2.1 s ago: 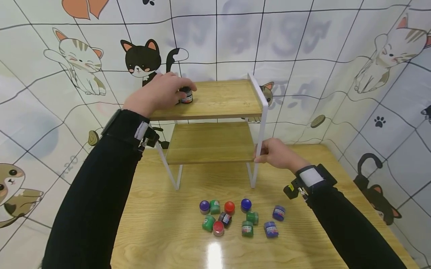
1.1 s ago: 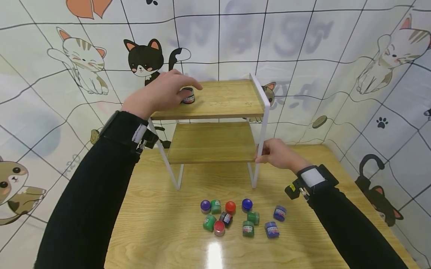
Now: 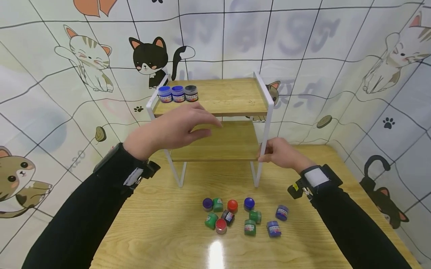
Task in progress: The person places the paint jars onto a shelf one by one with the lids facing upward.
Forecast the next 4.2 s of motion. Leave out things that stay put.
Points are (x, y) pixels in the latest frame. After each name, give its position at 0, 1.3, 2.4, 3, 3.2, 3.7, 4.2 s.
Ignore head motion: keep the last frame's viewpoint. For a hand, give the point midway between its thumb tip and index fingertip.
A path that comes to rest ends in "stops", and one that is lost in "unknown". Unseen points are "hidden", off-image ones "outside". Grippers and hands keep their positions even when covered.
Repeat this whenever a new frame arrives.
purple paint jar: (208, 204) (208, 204) (209, 203) (205, 195) stops
left hand: (219, 132) (211, 192) (213, 206) (211, 199) (211, 198) (208, 194) (210, 194)

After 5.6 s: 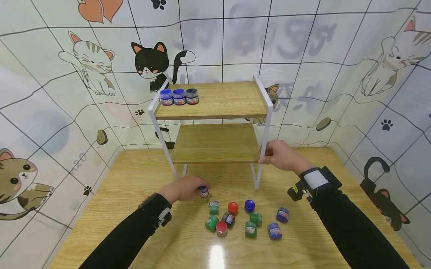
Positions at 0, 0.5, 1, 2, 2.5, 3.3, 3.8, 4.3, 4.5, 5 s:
purple paint jar: (203, 191) (206, 188) (208, 182) (214, 160) (217, 134) (210, 98) (210, 96) (206, 96) stops
left hand: (209, 190) (211, 187) (214, 181) (221, 159) (225, 134) (215, 96) (216, 93) (212, 94) (211, 94) (213, 91)

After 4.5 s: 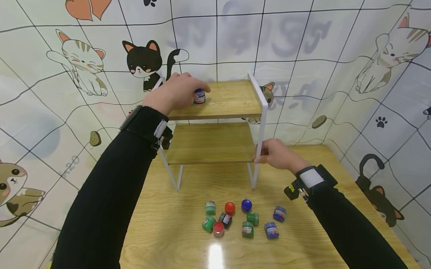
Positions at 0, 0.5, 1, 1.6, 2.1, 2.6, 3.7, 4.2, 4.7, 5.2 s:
left hand: (205, 93) (208, 90) (211, 100) (223, 124) (225, 148) (219, 171) (216, 203) stops

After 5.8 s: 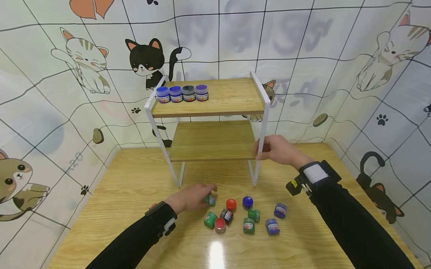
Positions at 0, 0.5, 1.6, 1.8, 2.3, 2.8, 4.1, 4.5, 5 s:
light green paint jar: (210, 200) (209, 199) (209, 196) (209, 196) (207, 191) (209, 189) (222, 157) (223, 146) (223, 128)
left hand: (215, 200) (213, 200) (214, 198) (214, 197) (212, 192) (214, 190) (227, 158) (229, 146) (231, 129)

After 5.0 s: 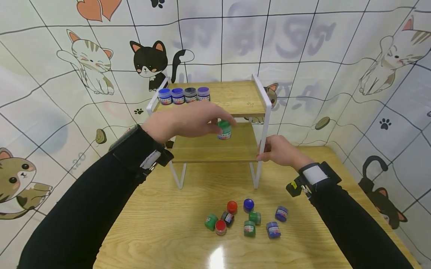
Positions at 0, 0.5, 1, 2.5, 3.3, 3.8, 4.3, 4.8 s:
light green paint jar: (224, 130) (224, 107) (223, 96) (216, 94) stops
left hand: (232, 131) (232, 106) (230, 93) (227, 88) (236, 123) (234, 158) (227, 186) (217, 207)

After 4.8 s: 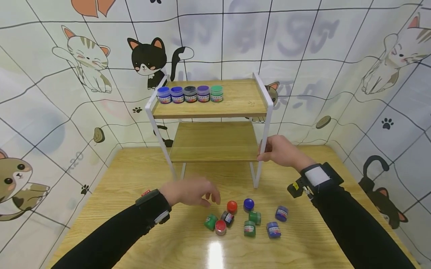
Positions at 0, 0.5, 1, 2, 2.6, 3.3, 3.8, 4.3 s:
green paint jar: (211, 222) (211, 222) (212, 221) (212, 215) (213, 211) (213, 210) (213, 206) (214, 201)
left hand: (217, 208) (216, 220) (218, 225) (214, 216) (217, 211) (218, 211) (217, 207) (218, 202)

